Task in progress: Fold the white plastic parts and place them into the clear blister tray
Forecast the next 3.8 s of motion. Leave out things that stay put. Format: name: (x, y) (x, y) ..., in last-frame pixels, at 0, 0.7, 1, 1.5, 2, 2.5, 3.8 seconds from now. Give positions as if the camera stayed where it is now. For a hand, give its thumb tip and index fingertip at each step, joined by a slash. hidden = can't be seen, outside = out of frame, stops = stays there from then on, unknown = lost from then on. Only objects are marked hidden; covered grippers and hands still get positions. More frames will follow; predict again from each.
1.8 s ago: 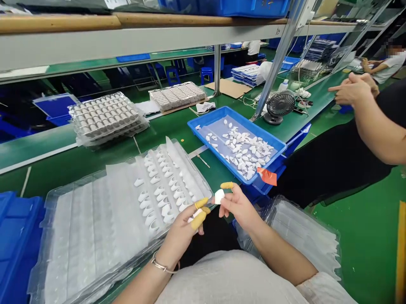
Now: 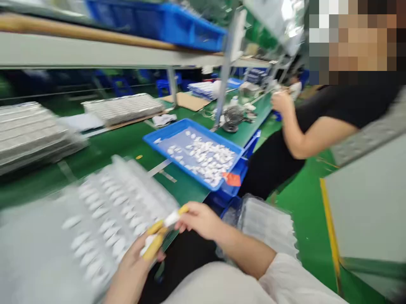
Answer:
white plastic part: (171, 220) (168, 236) (171, 241) (161, 247) (147, 255) (158, 251) (163, 249)
bunch of white plastic parts: hidden (152, 253) (156, 257) (146, 265) (132, 274) (145, 269) (150, 266)
right hand: (175, 221)/(177, 224) (171, 239)/(174, 233) (167, 229)/(177, 231) (162, 232)/(170, 239) (150, 239)/(157, 249) (162, 243)/(164, 245) (167, 241)/(168, 245)

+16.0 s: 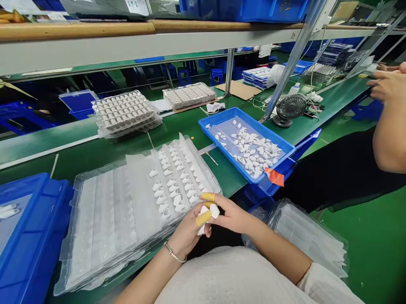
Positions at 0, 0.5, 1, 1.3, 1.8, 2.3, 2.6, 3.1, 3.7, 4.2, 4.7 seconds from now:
white plastic part: (214, 211) (207, 202) (217, 210) (217, 210) (217, 212) (189, 194) (147, 169) (152, 168) stops
white plastic part: hidden hidden hidden hidden hidden hidden hidden hidden (197, 208) (214, 214) (213, 213)
bunch of white plastic parts: (202, 221) (196, 210) (207, 217) (207, 216) (206, 218) (160, 217) (151, 225) (123, 229) (186, 226) (202, 222) (202, 221)
left hand: (213, 210)/(212, 212) (206, 204)/(202, 201) (217, 217)/(217, 206) (219, 216)/(218, 208) (218, 217)/(217, 210) (168, 215)/(169, 201) (149, 224)/(154, 217) (114, 216)/(133, 206) (189, 209)/(194, 196) (211, 218)/(215, 207) (209, 217)/(212, 209)
right hand: (210, 221)/(203, 197) (212, 205)/(215, 209) (217, 205)/(222, 209) (220, 196)/(224, 207) (217, 203)/(223, 210) (189, 193)/(193, 197) (152, 165)/(157, 171) (149, 167)/(151, 169) (200, 208)/(203, 211) (210, 206)/(219, 211) (212, 206)/(218, 209)

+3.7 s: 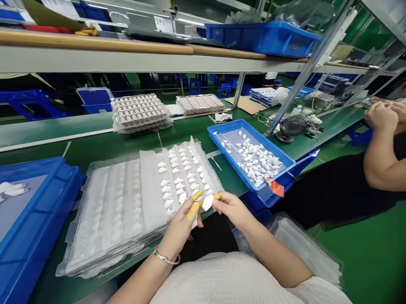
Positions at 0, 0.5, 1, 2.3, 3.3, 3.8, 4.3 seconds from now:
white plastic part: (207, 203) (219, 212) (218, 212) (216, 206) stops
bunch of white plastic parts: (194, 220) (209, 218) (209, 218) (209, 221) (210, 221) (213, 221) (206, 213)
left hand: (199, 203)/(202, 193) (217, 215)/(221, 206) (215, 214)/(218, 208) (220, 207)/(219, 208) (220, 207)/(219, 208) (219, 205)/(219, 207) (217, 210)/(218, 199)
right hand: (210, 203)/(212, 206) (218, 203)/(225, 210) (221, 203)/(224, 207) (220, 204)/(220, 204) (221, 206)/(221, 203) (225, 200)/(225, 201) (222, 204)/(222, 205)

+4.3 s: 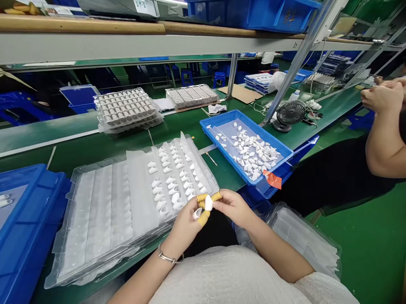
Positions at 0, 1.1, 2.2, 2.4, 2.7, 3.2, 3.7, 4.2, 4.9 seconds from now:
white plastic part: (209, 203) (209, 203) (148, 158) (147, 161) (150, 159) stops
white plastic part: hidden hidden hidden hidden (146, 212) (197, 203) (205, 206) (204, 203) (202, 207)
bunch of white plastic parts: (197, 215) (197, 219) (130, 223) (127, 221) (148, 221) (184, 218) (190, 219) stops
left hand: (208, 210)/(209, 198) (209, 208)/(212, 204) (125, 205)/(140, 201) (119, 203)/(140, 200) (134, 199)/(158, 194) (194, 212)/(196, 197) (202, 214)/(204, 205) (200, 214)/(202, 205) (200, 214)/(200, 199)
right hand: (213, 204)/(213, 205) (215, 203)/(214, 205) (150, 157)/(150, 161) (150, 160)/(150, 162) (154, 192)/(164, 197) (199, 197)/(203, 202) (208, 188)/(213, 199) (200, 205)/(209, 205) (203, 201)/(206, 204)

